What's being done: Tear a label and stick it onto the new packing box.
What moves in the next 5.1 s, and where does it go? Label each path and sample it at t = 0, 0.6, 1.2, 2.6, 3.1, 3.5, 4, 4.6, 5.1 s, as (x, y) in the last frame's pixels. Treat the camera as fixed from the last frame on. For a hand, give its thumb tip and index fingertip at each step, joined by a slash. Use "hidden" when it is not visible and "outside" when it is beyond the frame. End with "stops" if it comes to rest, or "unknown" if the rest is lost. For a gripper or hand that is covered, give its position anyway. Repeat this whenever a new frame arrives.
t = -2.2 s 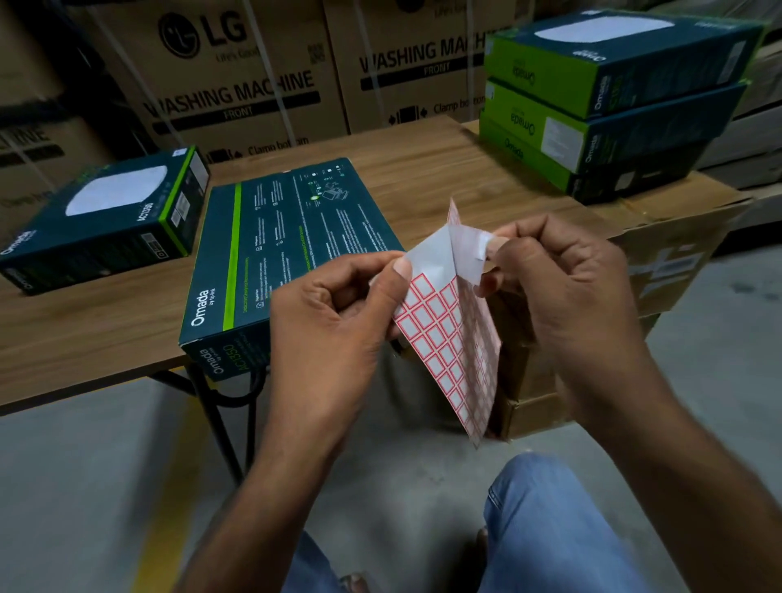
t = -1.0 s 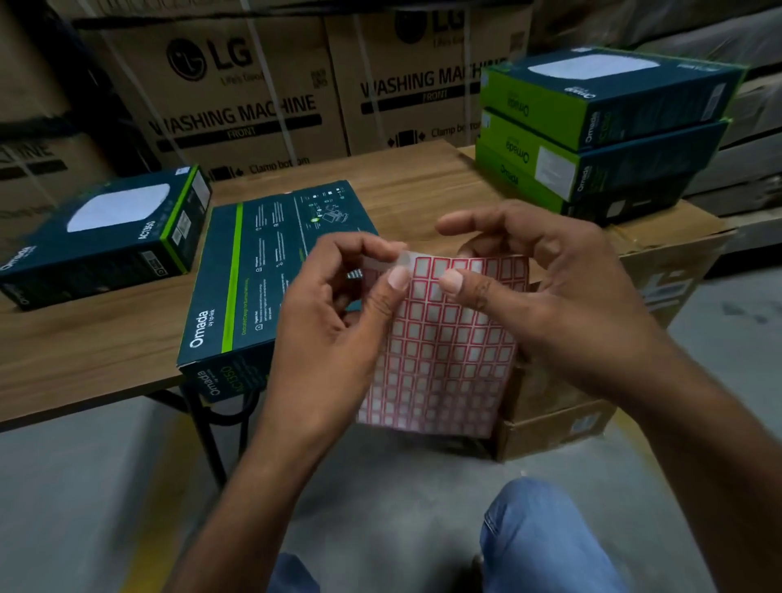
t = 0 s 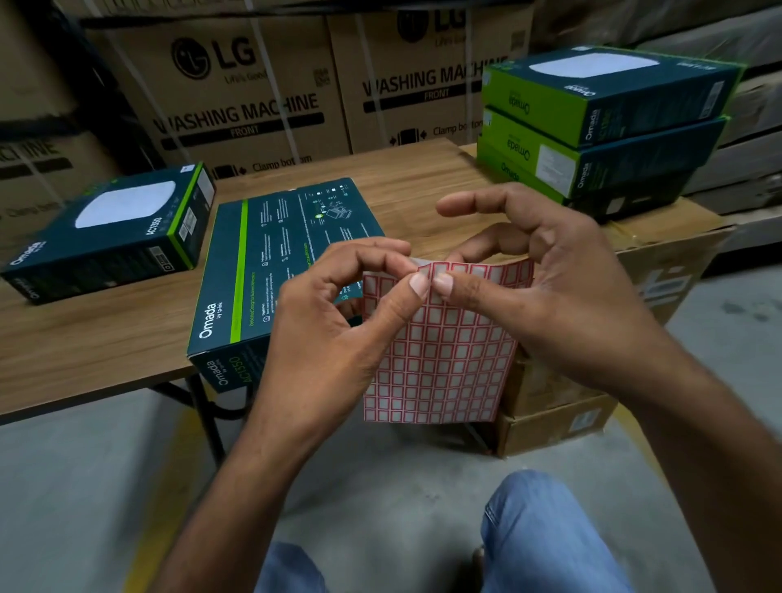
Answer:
sheet of red-bordered labels: (440, 342) (455, 372) (488, 281) (496, 275) stops
small red-bordered label: hidden (392, 265) (403, 232) (273, 307) (296, 325) (310, 326) stops
left hand: (423, 278)/(418, 274) (396, 262)/(395, 268) (396, 234)/(398, 237) (269, 305)/(267, 308) (292, 320)/(290, 316) (307, 319)/(303, 316) (304, 319)/(301, 323) (310, 325)/(297, 324) (305, 327)/(302, 305)
right hand: (435, 275)/(445, 199) (448, 284)/(458, 198) (491, 230)/(487, 206) (353, 301)/(349, 289) (337, 326)/(331, 295) (340, 322)/(336, 294) stops

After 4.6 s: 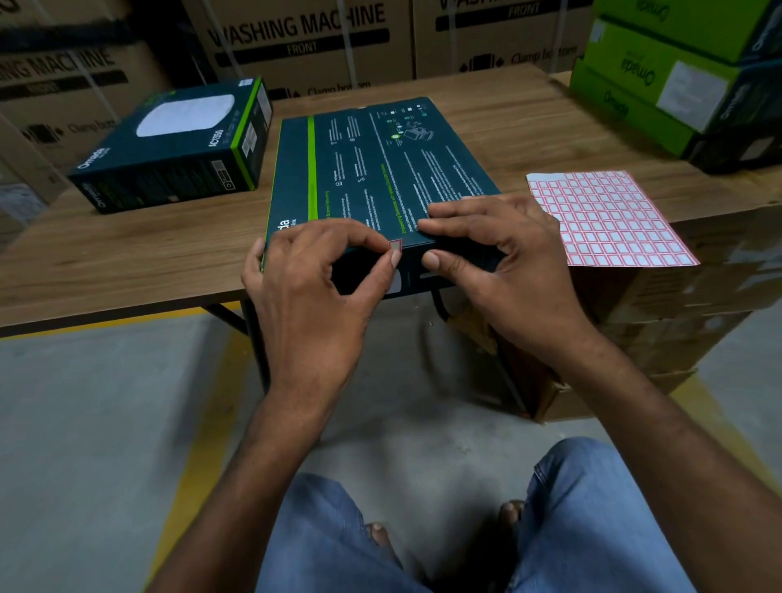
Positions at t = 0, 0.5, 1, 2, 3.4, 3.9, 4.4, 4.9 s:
left hand: (398, 250)/(382, 248) (391, 252)/(389, 226) (382, 227)/(382, 229) (390, 241)/(390, 243) (400, 238)/(395, 236) (398, 239)/(391, 236) (390, 245)/(379, 242) (391, 245)/(390, 235)
right hand: (429, 252)/(429, 218) (428, 254)/(428, 218) (429, 253)/(429, 220) (437, 254)/(436, 217) (436, 253)/(437, 216) (432, 266)/(437, 218) stops

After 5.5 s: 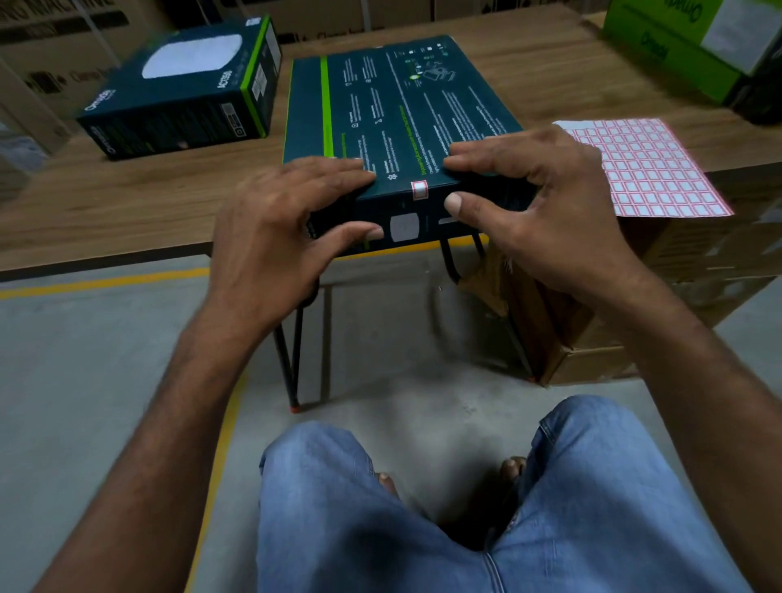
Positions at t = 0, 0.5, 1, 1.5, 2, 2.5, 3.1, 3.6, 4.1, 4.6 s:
small red-bordered label: (419, 190) (420, 189) (418, 191) (423, 189) (424, 188) (425, 191) (422, 191) (422, 199) (398, 178) (401, 202)
teal and green Omada box: (397, 128) (397, 128) (397, 128) (397, 128) (397, 128) (397, 128) (397, 140) (391, 84) outside outside
left hand: (377, 221)/(365, 170) (371, 224)/(355, 175) (370, 225)/(352, 176) (371, 223)/(354, 175) (373, 223)/(353, 175) (372, 222)/(353, 175) (328, 154)/(304, 152) (321, 175)/(279, 128) (312, 150)/(238, 46) (306, 138)/(226, 82)
right hand: (458, 191)/(456, 150) (423, 195)/(416, 167) (426, 193)/(418, 171) (420, 198)/(411, 163) (427, 197)/(416, 164) (428, 193)/(421, 169) (463, 134)/(498, 88) (469, 165)/(521, 74) (468, 133)/(516, 21) (470, 140)/(525, 33)

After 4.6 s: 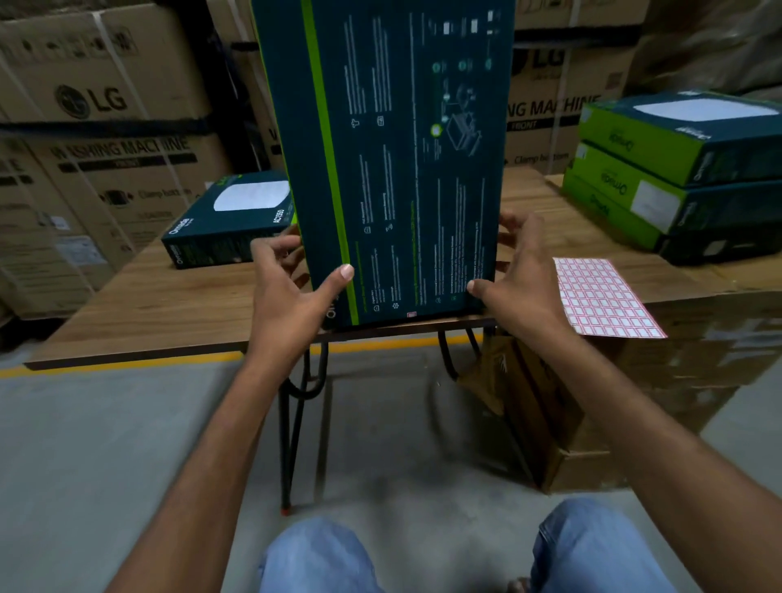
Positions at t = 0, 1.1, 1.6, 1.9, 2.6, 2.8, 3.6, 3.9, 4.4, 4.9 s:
teal and green Omada box: (393, 159) (405, 164) (409, 152) (410, 137) (415, 146) (419, 143) (430, 182) (414, 241) (397, 212) (274, 130)
left hand: (347, 271)/(298, 235) (337, 182)/(255, 65) (351, 179)/(246, 35) (345, 122)/(321, 39) (334, 146)/(313, 75) (350, 168)/(290, 68) (345, 199)/(278, 104) (344, 232)/(310, 188) (324, 242)/(291, 187) (207, 179)/(140, 83)
right hand: (464, 274)/(499, 213) (473, 145)/(542, 43) (487, 127)/(591, 9) (489, 113)/(512, 37) (484, 85)/(479, 58) (481, 98)/(492, 59) (491, 177)/(537, 91) (471, 210)/(497, 181) (463, 251)/(479, 158) (359, 191)/(366, 74)

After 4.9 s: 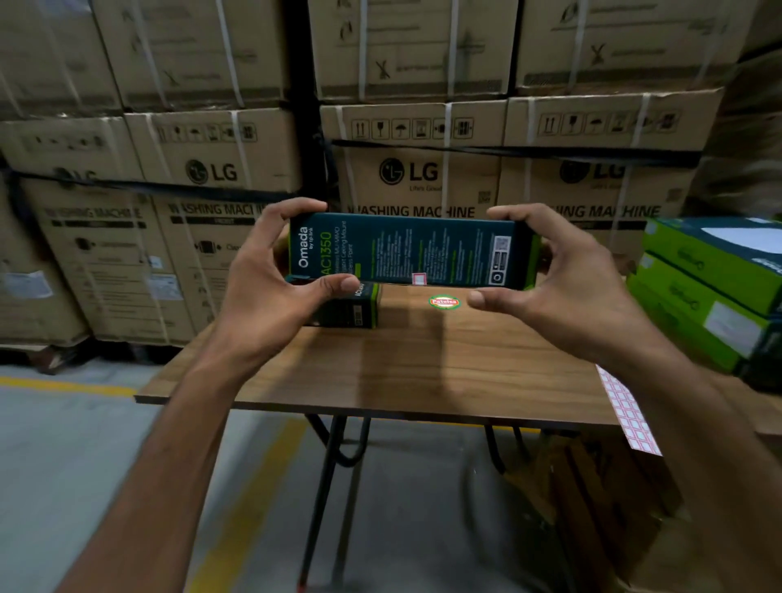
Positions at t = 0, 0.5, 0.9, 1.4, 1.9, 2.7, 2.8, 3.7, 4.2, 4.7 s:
teal and green Omada box: (413, 249) (320, 248) (319, 252) (324, 257) (322, 259) (319, 260) (320, 260) (320, 259) (304, 212) (322, 215)
left hand: (359, 284)/(322, 208) (279, 283)/(246, 227) (285, 288)/(258, 244) (275, 297)/(269, 259) (276, 298)/(267, 260) (274, 297)/(264, 263) (274, 298)/(264, 262) (275, 302)/(263, 260) (261, 240)/(216, 204) (278, 246)/(266, 245)
right hand: (471, 301)/(489, 213) (366, 286)/(380, 225) (353, 289)/(364, 240) (371, 294)/(362, 258) (369, 301)/(364, 257) (371, 303)/(360, 258) (372, 303)/(361, 258) (373, 312)/(366, 263) (358, 230)/(371, 170) (380, 133)/(406, 110)

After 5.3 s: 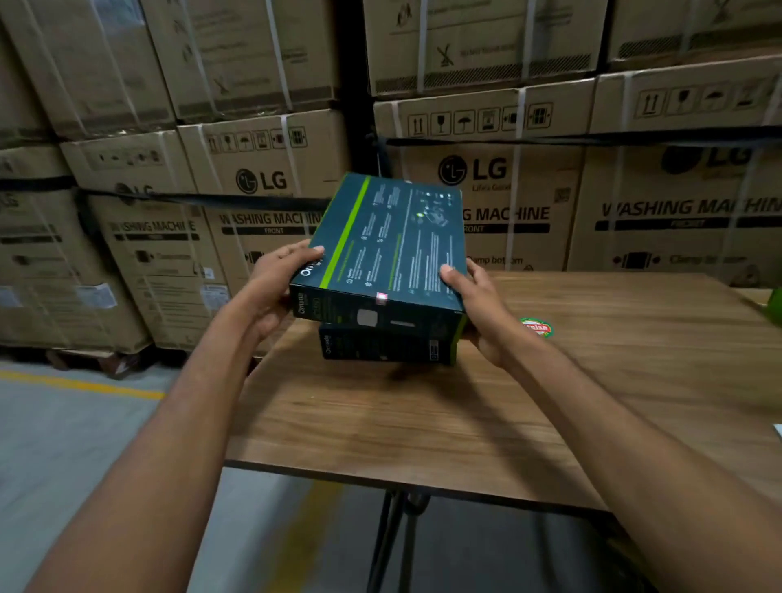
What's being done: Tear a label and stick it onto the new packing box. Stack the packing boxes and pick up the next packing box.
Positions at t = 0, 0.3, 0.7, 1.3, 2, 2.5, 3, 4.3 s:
small red-bordered label: (381, 298) (371, 284) (383, 293) (386, 296) (386, 296) (386, 296) (386, 296) hidden
teal and green Omada box: (385, 257) (376, 260) (387, 278) (390, 280) (388, 280) (386, 265) stops
left hand: (319, 250)/(330, 250) (314, 241)/(322, 255) (302, 258)/(328, 271) (306, 272)/(336, 273) (301, 273)/(330, 295) (295, 297)/(313, 301) (441, 400)/(437, 387) outside
right hand: (442, 270)/(460, 257) (428, 260)/(425, 266) (438, 274)/(435, 285) (443, 274)/(438, 286) (442, 276)/(436, 287) (461, 273)/(444, 291) (542, 411)/(540, 396) outside

